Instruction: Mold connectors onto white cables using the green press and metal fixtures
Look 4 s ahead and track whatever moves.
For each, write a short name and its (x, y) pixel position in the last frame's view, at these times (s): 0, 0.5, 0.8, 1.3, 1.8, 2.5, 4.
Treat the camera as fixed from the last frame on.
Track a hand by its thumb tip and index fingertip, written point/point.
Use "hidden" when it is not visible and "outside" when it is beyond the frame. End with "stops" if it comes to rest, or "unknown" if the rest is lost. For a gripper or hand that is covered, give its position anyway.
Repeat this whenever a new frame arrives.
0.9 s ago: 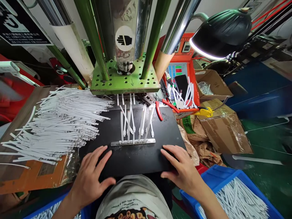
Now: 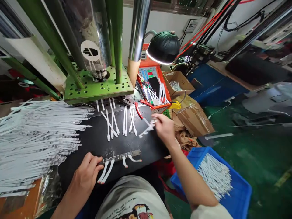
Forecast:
slotted metal fixture bar: (120, 157) (121, 157) (117, 162) (117, 162) (117, 162) (116, 160) (112, 161)
set of four white cables: (116, 165) (121, 171) hidden hidden hidden hidden hidden
set of four white cables: hidden hidden hidden hidden hidden (125, 174) (121, 169)
left hand: (102, 163)/(103, 163) (107, 170)/(116, 161) (109, 149)/(110, 155) (85, 130)/(90, 133) (69, 159)/(80, 155) (112, 164)/(115, 164) (92, 162)/(95, 160)
right hand: (155, 121)/(150, 118) (139, 157)/(130, 153) (137, 137)/(139, 143) (120, 122)/(121, 123) (96, 127)/(97, 129) (125, 163)/(120, 165) (129, 152)/(128, 155)

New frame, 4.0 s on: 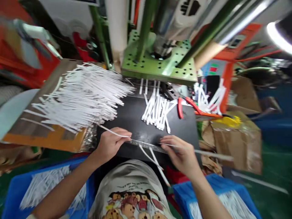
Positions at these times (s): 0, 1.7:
set of four white cables: (150, 87) (155, 83)
left hand: (130, 136)/(133, 136) (136, 86)/(140, 84)
right hand: (164, 145)/(161, 147) (171, 92)/(169, 89)

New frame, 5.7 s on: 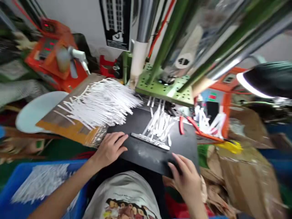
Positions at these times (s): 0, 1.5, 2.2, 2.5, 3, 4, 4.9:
slotted metal fixture bar: (150, 141) (147, 146) (148, 148) (153, 151) (147, 146) stops
set of four white cables: (155, 128) hidden (154, 154) (163, 159) hidden hidden hidden
left hand: (128, 147)/(129, 135) (132, 142)/(133, 144) (134, 143)/(140, 138) (146, 148)/(157, 148) (158, 128)/(151, 133) (125, 114)/(126, 116) (146, 147)/(146, 149)

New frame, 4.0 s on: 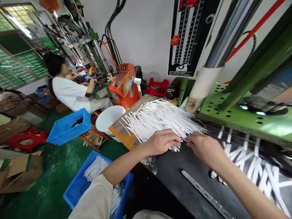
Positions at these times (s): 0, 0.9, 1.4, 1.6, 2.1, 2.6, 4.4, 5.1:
slotted metal fixture bar: hidden hidden hidden hidden (272, 124) (272, 124) (259, 158) (257, 183)
slotted metal fixture bar: (206, 195) (216, 207) (219, 209) (219, 209) (213, 202) (221, 208) (220, 208) (244, 207)
set of four white cables: (238, 139) (238, 139) (238, 139) (238, 139) (238, 139) (238, 139) (255, 157) (264, 174)
set of four white cables: hidden outside outside outside outside (235, 203) outside outside
left hand: (182, 142)/(183, 144) (217, 205)/(214, 206) (165, 137)/(166, 139) (167, 138)/(167, 140) (199, 164)/(208, 164) (206, 188)/(207, 193) (212, 142)/(217, 144) (194, 169)/(205, 176)
right hand: (191, 143)/(187, 142) outside (185, 143)/(182, 139) (198, 157)/(195, 157) outside outside outside/(291, 180) outside

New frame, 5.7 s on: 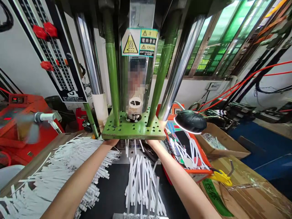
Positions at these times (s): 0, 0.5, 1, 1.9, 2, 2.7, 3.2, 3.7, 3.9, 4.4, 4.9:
slotted metal fixture bar: (141, 217) (141, 217) (141, 217) (141, 217) (141, 217) outside outside outside outside outside outside
set of four white cables: (143, 196) (143, 196) (143, 196) (143, 196) (143, 196) outside outside outside outside hidden hidden
set of four white cables: (133, 176) (132, 148) (132, 152) stops
white plastic runner scrap: hidden hidden hidden hidden hidden outside (163, 190) hidden hidden hidden hidden

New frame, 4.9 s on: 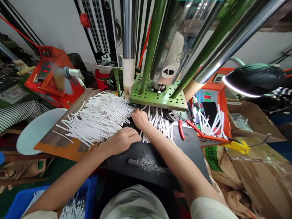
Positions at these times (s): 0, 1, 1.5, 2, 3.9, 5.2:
slotted metal fixture bar: hidden hidden hidden hidden (155, 103) (149, 156)
set of four white cables: (153, 112) (153, 112) (153, 112) (153, 112) (154, 111) (152, 146)
left hand: (137, 137)/(139, 141) (148, 166)/(148, 167) (145, 165)/(145, 165) (107, 130)/(109, 131) (145, 103)/(147, 99) unknown
right hand: (136, 114)/(135, 115) (162, 169)/(159, 168) (159, 172)/(153, 169) (123, 129)/(121, 125) (169, 107)/(169, 105) unknown

